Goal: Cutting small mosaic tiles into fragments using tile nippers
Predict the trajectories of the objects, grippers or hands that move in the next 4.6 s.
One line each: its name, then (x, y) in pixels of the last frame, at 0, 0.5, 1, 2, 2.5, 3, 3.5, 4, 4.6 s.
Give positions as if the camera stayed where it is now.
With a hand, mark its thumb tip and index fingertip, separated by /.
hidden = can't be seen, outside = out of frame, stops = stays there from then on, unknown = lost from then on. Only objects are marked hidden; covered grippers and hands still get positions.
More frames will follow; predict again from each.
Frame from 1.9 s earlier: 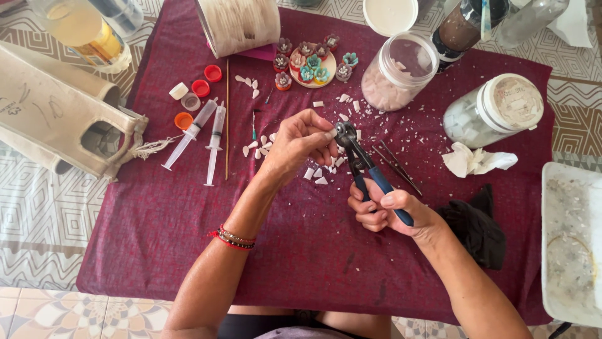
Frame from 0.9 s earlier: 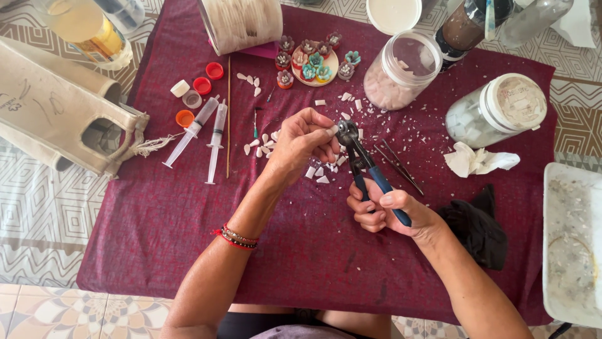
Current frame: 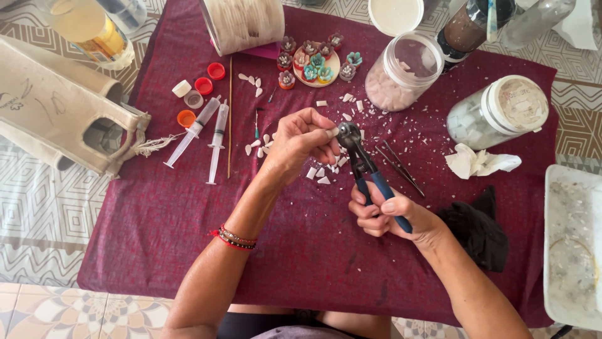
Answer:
blue-handled tile nippers: (365, 169) (364, 168) (368, 163) (374, 160) (375, 158) (372, 161) (364, 168) stops
small pale pink tile piece: (336, 131) (335, 132) (336, 128) (322, 115) (331, 125) (332, 124) (333, 131) stops
left hand: (332, 134)/(335, 127) (333, 134)/(335, 127) (333, 132)/(336, 120) (327, 115)/(326, 111) (328, 125)/(330, 115) (331, 127)/(334, 119) (333, 134)/(331, 125) stops
right hand: (384, 211)/(360, 200) (383, 211)/(358, 200) (393, 203)/(360, 196) (395, 193)/(360, 189) (396, 193)/(360, 189) (391, 197)/(358, 190) (383, 208)/(357, 198) (376, 206)/(357, 197) (369, 206)/(357, 197)

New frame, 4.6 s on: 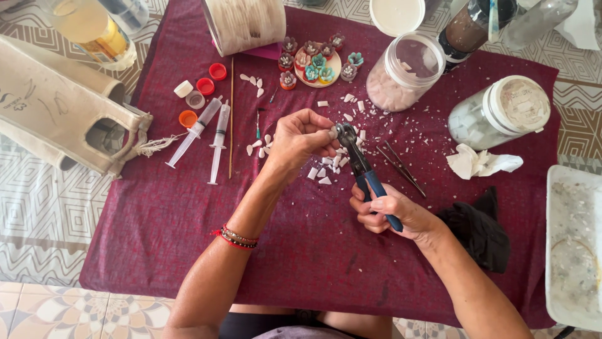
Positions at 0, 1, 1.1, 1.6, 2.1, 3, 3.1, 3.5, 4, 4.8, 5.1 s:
blue-handled tile nippers: (363, 169) (363, 167) (364, 168) (364, 168) (362, 168) (374, 160) (374, 160) (373, 162) (404, 146) (391, 153) (384, 153)
small pale pink tile piece: (334, 133) (336, 135) (337, 135) (336, 134) (336, 134) (341, 122) (341, 121) (340, 117) (340, 117) (328, 134) (331, 127)
left hand: (334, 135)/(333, 127) (335, 138)/(337, 129) (335, 138)/(336, 129) (334, 137)/(335, 128) (334, 137)/(335, 128) (331, 130)/(338, 116) (330, 126)/(338, 115) (322, 118)/(322, 107) (334, 119)/(337, 116) (328, 131)/(328, 122) (323, 128)/(333, 118)
right hand: (371, 206)/(358, 197) (375, 207)/(356, 198) (376, 206)/(356, 198) (376, 207)/(356, 198) (371, 206)/(356, 198) (390, 195)/(360, 189) (389, 196)/(359, 190) (389, 198)/(359, 189) (406, 184)/(381, 171) (396, 189)/(371, 175) (391, 190)/(364, 179)

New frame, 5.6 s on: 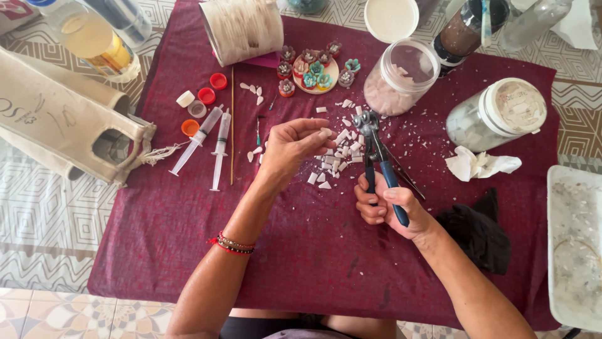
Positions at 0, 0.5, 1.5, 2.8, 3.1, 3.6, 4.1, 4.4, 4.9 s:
blue-handled tile nippers: (377, 160) (377, 161) (389, 157) (379, 162) (379, 162) (365, 174) stops
small pale pink tile piece: (326, 132) (280, 142) hidden hidden hidden hidden hidden hidden hidden
small pale pink tile piece: hidden hidden (351, 133) (332, 136) (334, 134) stops
left hand: (326, 136)/(328, 123) (271, 145)/(275, 133) (350, 134)/(350, 124) (336, 143)/(331, 125) (336, 137)/(336, 128) (340, 142)/(338, 135) (338, 140)/(336, 135) stops
right hand: (385, 196)/(360, 185) (385, 198)/(360, 186) (388, 193)/(368, 180) (384, 200)/(362, 186) (384, 200)/(362, 187) (385, 215)/(352, 202) (382, 217)/(354, 204) (380, 214)/(355, 203) (373, 212)/(359, 203)

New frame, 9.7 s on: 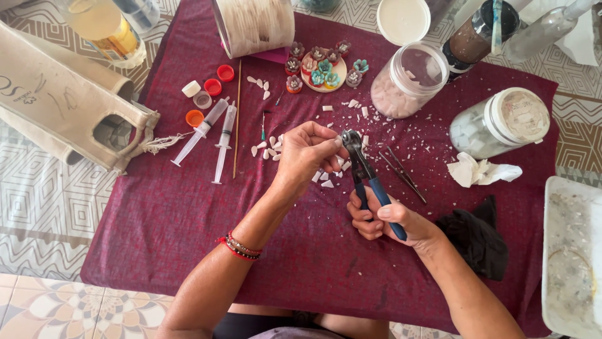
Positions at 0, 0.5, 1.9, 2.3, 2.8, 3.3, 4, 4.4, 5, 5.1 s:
blue-handled tile nippers: (366, 176) (364, 176) (365, 175) (370, 172) (369, 172) (369, 171) (390, 167) (395, 164) (391, 165) (391, 166)
small pale pink tile piece: (340, 138) (339, 138) (337, 136) (334, 133) (333, 132) (331, 129) hidden hidden hidden hidden
left hand: (339, 142)/(336, 136) (338, 142)/(335, 136) (338, 139)/(334, 127) (332, 133)/(338, 126) (323, 124)/(336, 126) (328, 126)/(331, 121) (292, 131)/(295, 128) (326, 152)/(329, 154) (336, 150)/(336, 148) (339, 149)/(338, 146)
right hand: (377, 217)/(353, 205) (373, 218)/(354, 206) (374, 211)/(357, 202) (385, 209)/(357, 200) (384, 210)/(355, 201) (385, 209)/(355, 202) (398, 211)/(368, 190) (398, 208)/(372, 185) stops

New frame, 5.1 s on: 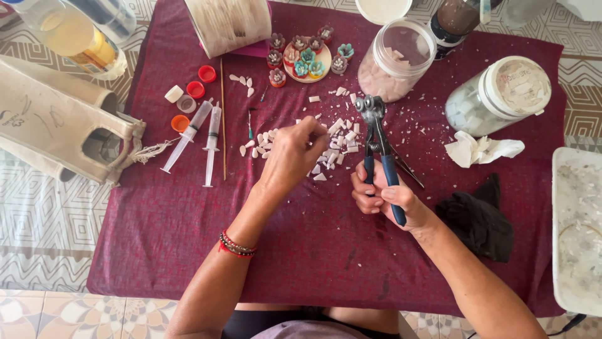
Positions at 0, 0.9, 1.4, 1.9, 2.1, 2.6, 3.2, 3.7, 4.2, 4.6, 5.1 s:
blue-handled tile nippers: (378, 153) (371, 153) (363, 157) (358, 160) (358, 160) (360, 159) (360, 158) (360, 157) (362, 156) (361, 157) (355, 163)
left hand: (326, 140)/(324, 137) (300, 107)/(322, 117) (322, 129)/(323, 119) (324, 129)/(321, 124) (324, 128)/(321, 124) (312, 125)/(326, 119) (311, 130)/(327, 120) (323, 131)/(322, 122) (324, 129)/(319, 114) (323, 127)/(322, 118) (326, 133)/(324, 123)
right hand: (383, 198)/(358, 176) (379, 194)/(354, 178) (378, 194)/(355, 185) (376, 201)/(351, 191) (375, 201)/(351, 191) (376, 196)/(350, 188) (376, 196)/(350, 188) (376, 196)/(350, 188) (377, 196)/(351, 187) (377, 195)/(351, 186) (374, 203)/(347, 193)

